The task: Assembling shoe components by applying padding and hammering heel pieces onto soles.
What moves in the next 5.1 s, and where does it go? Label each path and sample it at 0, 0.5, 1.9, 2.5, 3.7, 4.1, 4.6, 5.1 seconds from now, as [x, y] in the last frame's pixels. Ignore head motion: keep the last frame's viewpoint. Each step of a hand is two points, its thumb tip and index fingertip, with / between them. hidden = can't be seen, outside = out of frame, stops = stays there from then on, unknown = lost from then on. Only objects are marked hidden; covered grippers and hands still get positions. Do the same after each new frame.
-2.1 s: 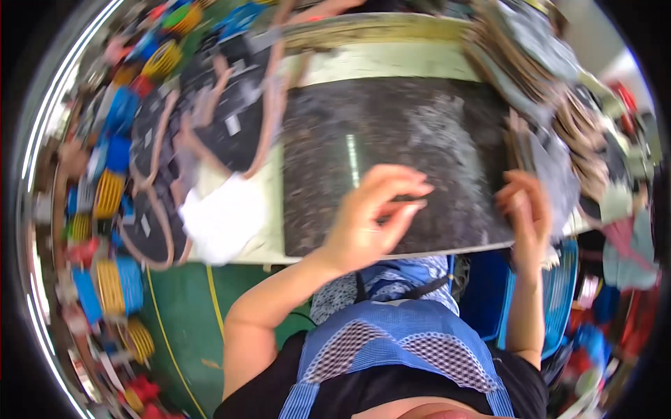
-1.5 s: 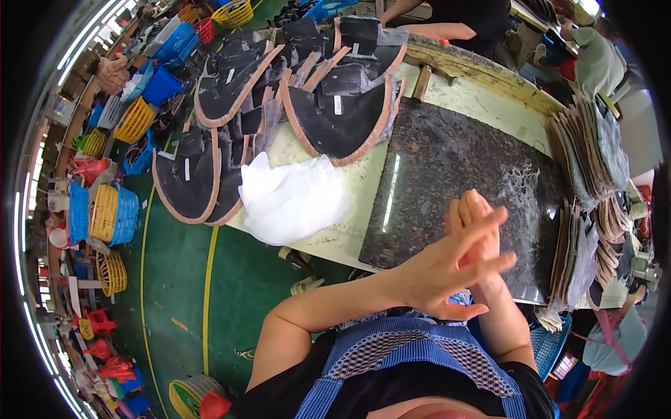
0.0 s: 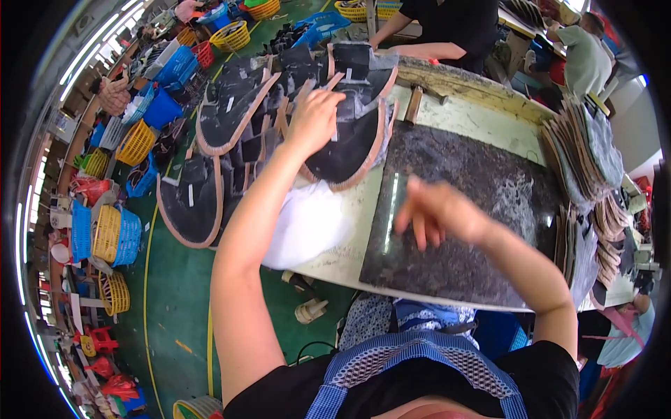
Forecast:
metal hammer with wooden handle: [416, 98] [416, 98] [433, 112] [515, 271] [486, 286] [495, 278] [502, 247] [483, 276]
black shoe upper with pink trim: [346, 141] [352, 143] [431, 318] [448, 327] [451, 324] stops
left hand: [337, 111]/[343, 98] [343, 117]/[347, 110] [444, 258]/[448, 254] [445, 260]/[452, 254] [436, 270]/[444, 259] [435, 276]/[445, 265] stops
right hand: [411, 183]/[410, 226] [363, 95]/[364, 82] [405, 98]/[420, 93] [508, 284]/[508, 278] [481, 293]/[486, 280] [482, 289]/[487, 276] [493, 270]/[493, 264] [485, 272]/[488, 265]

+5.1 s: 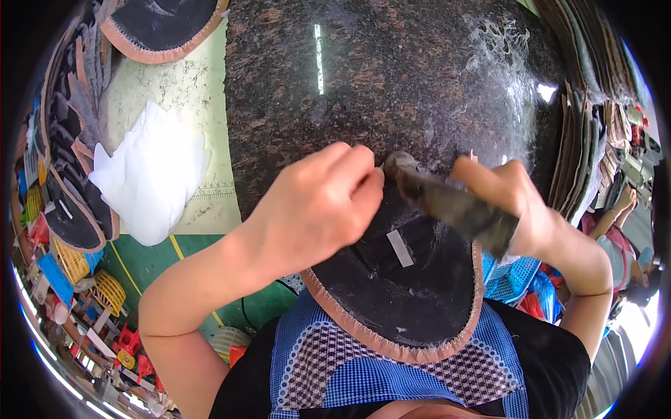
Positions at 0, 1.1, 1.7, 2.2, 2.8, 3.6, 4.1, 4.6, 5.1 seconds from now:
metal hammer with wooden handle: [451, 204] [419, 220] [428, 211] [425, 210] [421, 213] [526, 92] [535, 132] [539, 135] [547, 82]
black shoe upper with pink trim: [404, 264] [396, 263] [403, 266] [404, 266] [406, 265] [407, 254] outside outside outside
black shoe upper with pink trim: [163, 23] [163, 23] [163, 23] [163, 23] [163, 23] [163, 23] [163, 23] [186, 7] [150, 80]
left hand: [360, 193]/[370, 180] [329, 198]/[338, 181] [332, 197]/[333, 182] [336, 201]/[330, 185] [340, 204]/[332, 194] [369, 216]/[353, 183] unknown
right hand: [453, 191]/[460, 177] [429, 221]/[434, 200] [422, 217]/[428, 197] [415, 213]/[423, 195] [416, 214]/[422, 196] [510, 133]/[506, 161] [524, 145]/[514, 162] [526, 153]/[520, 164] [522, 105]/[510, 120]

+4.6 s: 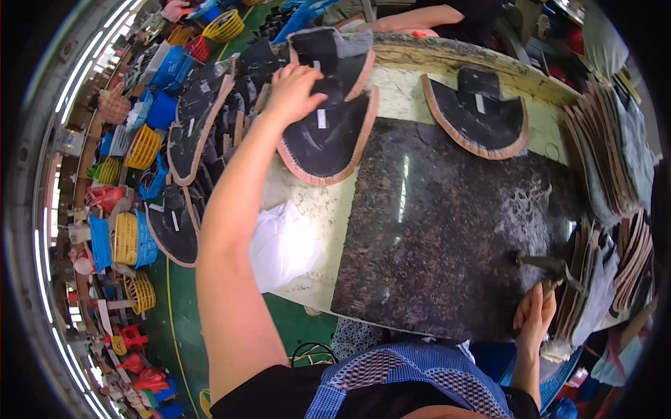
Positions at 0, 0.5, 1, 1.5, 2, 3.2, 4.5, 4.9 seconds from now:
metal hammer with wooden handle: [551, 270] [546, 234] [443, 69] [408, 58] hidden [516, 313] [491, 322] [486, 318]
black shoe upper with pink trim: [325, 134] [307, 196] [375, 224] [365, 262] [442, 308] [432, 364] [434, 368] [436, 368]
black shoe upper with pink trim: [333, 65] [403, 121] [394, 127] [381, 118] [363, 153] stops
left hand: [321, 96]/[318, 77] [279, 114]/[285, 112] [364, 177]/[377, 187] [378, 338]/[380, 356] [420, 261]/[431, 247] [429, 291]/[445, 283] [429, 300]/[438, 293] [426, 300]/[434, 291]
right hand: [539, 286]/[534, 295] [522, 255]/[518, 264] [406, 65]/[422, 77] [400, 89]/[412, 77] [548, 277]/[506, 243] [495, 324]/[497, 317] [483, 314]/[494, 305] [479, 320]/[488, 308]

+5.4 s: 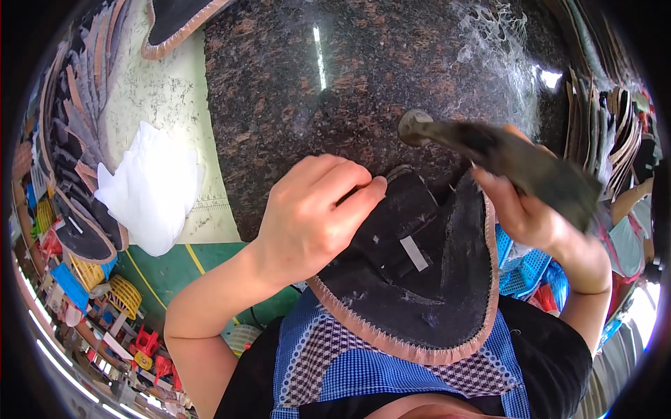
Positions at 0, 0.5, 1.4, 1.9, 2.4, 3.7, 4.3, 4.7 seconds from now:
metal hammer with wooden handle: [503, 162] [487, 146] [460, 203] [436, 231] [433, 229] [443, 217] [435, 259] [429, 201]
left hand: [366, 199]/[377, 185] [369, 197]/[377, 181] [358, 199]/[363, 186] [345, 205]/[350, 197] [342, 215]/[345, 199] [347, 219]/[345, 204] [358, 219]/[352, 216] [353, 206]/[314, 173]
right hand: [469, 188]/[458, 156] [468, 190]/[459, 161] [458, 223]/[458, 200] [446, 220]/[454, 204] [436, 222]/[449, 201] [432, 223]/[435, 207] [433, 235]/[445, 221] [432, 207]/[441, 195]

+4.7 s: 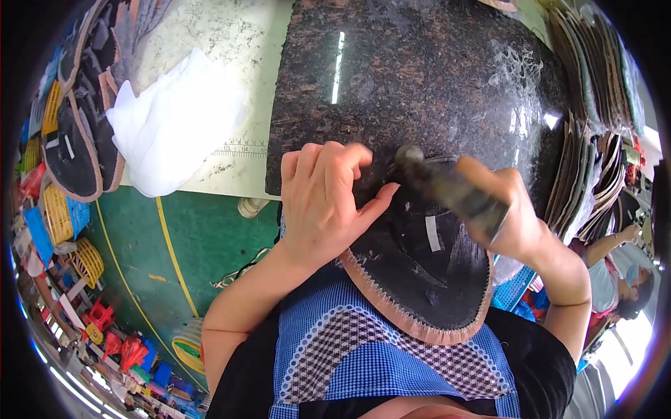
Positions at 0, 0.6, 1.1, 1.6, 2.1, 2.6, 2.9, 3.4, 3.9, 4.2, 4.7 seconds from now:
metal hammer with wooden handle: [453, 191] [547, 167] [540, 169] [558, 151] [519, 198] [517, 231] [490, 211] [488, 215] [484, 216] [497, 217] [478, 217]
black shoe upper with pink trim: [427, 253] [505, 20] outside outside outside hidden hidden hidden hidden hidden hidden
black shoe upper with pink trim: outside outside outside hidden [392, 253] [390, 258] [393, 264] [395, 272] [394, 274] [398, 275] [401, 273]
right hand: [454, 196]/[465, 186] [538, 175]/[525, 191] [529, 178]/[520, 187] [557, 173]/[533, 169] [476, 239]/[484, 202] [493, 239]/[499, 225] [472, 227]/[473, 215] [469, 226]/[480, 213] [469, 223]/[480, 208] [470, 222]/[486, 203] [468, 219]/[477, 206]

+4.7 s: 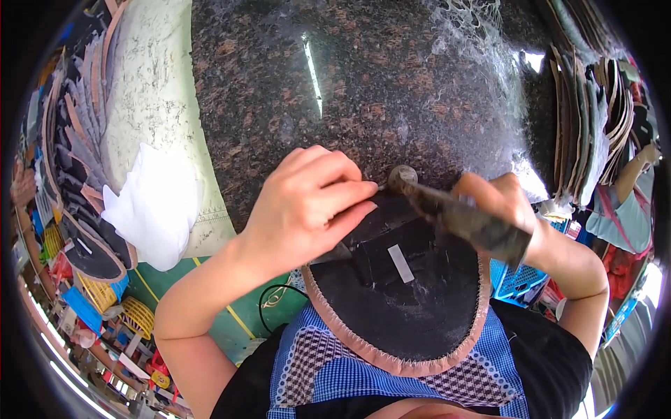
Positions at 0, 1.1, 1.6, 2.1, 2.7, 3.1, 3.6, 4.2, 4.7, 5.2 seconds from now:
metal hammer with wooden handle: [461, 215] [453, 181] [451, 194] [442, 213] [429, 219] [430, 216] [400, 250] [558, 148] [526, 142] [530, 128]
black shoe upper with pink trim: [403, 279] [395, 280] [397, 283] [399, 282] [404, 281] [408, 280] [406, 279] [449, 191] outside outside
left hand: [361, 206]/[369, 193] [340, 204]/[352, 192] [337, 218]/[343, 199] [335, 219]/[333, 201] [344, 220]/[335, 207] [343, 219]/[338, 209] [336, 226]/[329, 214] [403, 110]/[369, 2] outside unknown
right hand: [451, 220]/[458, 203] [444, 217]/[450, 198] [440, 217]/[444, 198] [417, 223]/[430, 207] [411, 231]/[418, 213] [412, 233]/[416, 213] [404, 235]/[422, 222] [537, 154]/[526, 179] [513, 161]/[507, 175] [513, 148]/[519, 164]

